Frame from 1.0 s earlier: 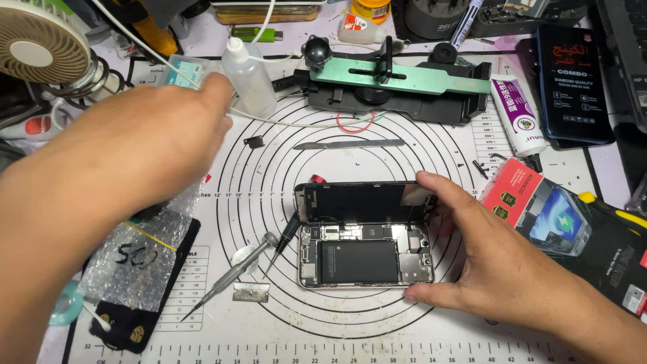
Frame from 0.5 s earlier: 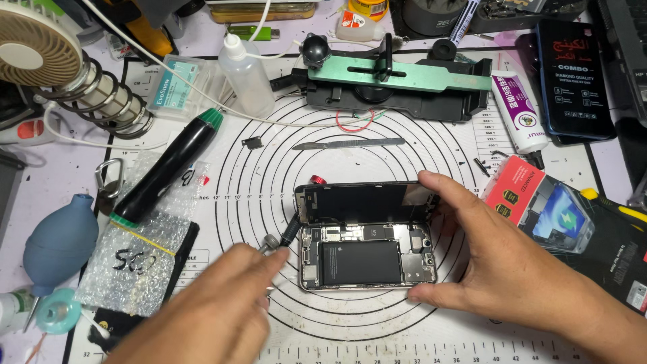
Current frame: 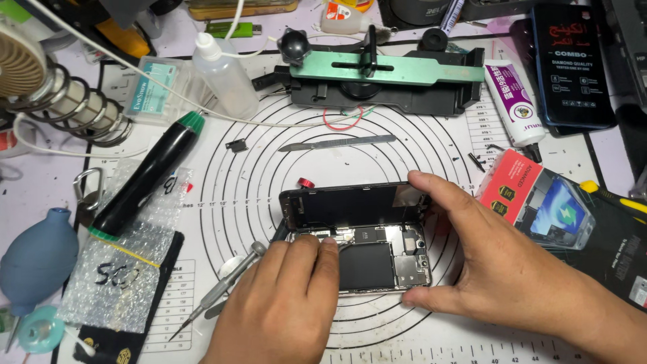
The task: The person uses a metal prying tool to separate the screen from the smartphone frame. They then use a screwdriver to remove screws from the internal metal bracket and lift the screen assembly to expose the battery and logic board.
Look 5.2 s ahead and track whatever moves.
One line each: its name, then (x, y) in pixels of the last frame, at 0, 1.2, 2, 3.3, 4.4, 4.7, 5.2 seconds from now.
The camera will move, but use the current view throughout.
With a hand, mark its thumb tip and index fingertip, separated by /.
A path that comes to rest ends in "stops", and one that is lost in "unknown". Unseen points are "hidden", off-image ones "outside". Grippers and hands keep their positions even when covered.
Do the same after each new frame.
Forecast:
opened smartphone: (358, 244) (360, 244) (370, 235) (362, 243) (355, 248) (357, 250) (359, 254)
curved metal tweezers: (339, 245) (327, 245) hidden (333, 245) (323, 284) (268, 298) (260, 323)
left hand: (321, 275)/(324, 241) (309, 261)/(311, 240) (190, 155)/(204, 151) (322, 273)/(321, 244) (312, 298)/(302, 289) (265, 313)/(261, 298) (237, 329)/(241, 316)
right hand: (407, 305)/(412, 176) (408, 305)/(411, 173) (415, 293)/(430, 171) (415, 300)/(425, 179) (410, 300)/(419, 193) (420, 266)/(425, 226) (422, 288)/(421, 230)

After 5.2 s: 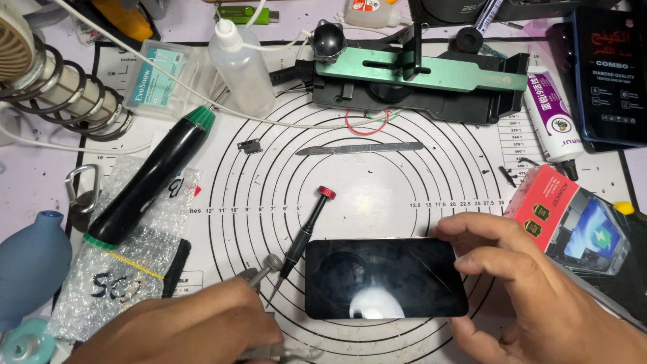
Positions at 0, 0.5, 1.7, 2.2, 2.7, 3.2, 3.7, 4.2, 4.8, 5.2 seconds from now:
curved metal tweezers: (278, 353) (296, 330) (245, 242) (169, 295) (158, 334) (162, 335) (175, 326) (291, 335) (356, 273) (356, 271)
black screwdriver with red cap: (300, 240) (300, 240) (255, 217) (172, 273) (165, 296) (171, 299) (189, 306) (190, 319) stops
left hand: (254, 360)/(257, 343) (298, 350)/(290, 335) (249, 254)/(228, 252) (182, 310)/(157, 314) (179, 328)/(146, 322) (172, 327)/(152, 324) (195, 325)/(166, 313) (304, 343)/(290, 313) (357, 290)/(336, 297) (356, 291)/(333, 299)
right hand: (453, 317)/(459, 259) (462, 246)/(473, 216) (446, 282)/(462, 202) (439, 281)/(459, 196) (436, 299)/(462, 202) (430, 323)/(464, 198) (428, 336)/(463, 200) (424, 339)/(463, 200) stops

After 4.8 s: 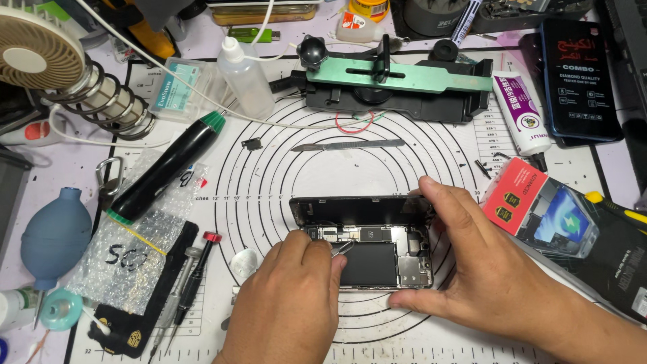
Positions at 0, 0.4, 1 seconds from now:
left hand: (340, 265)/(322, 273) (339, 266)/(319, 275) (340, 269)/(327, 255)

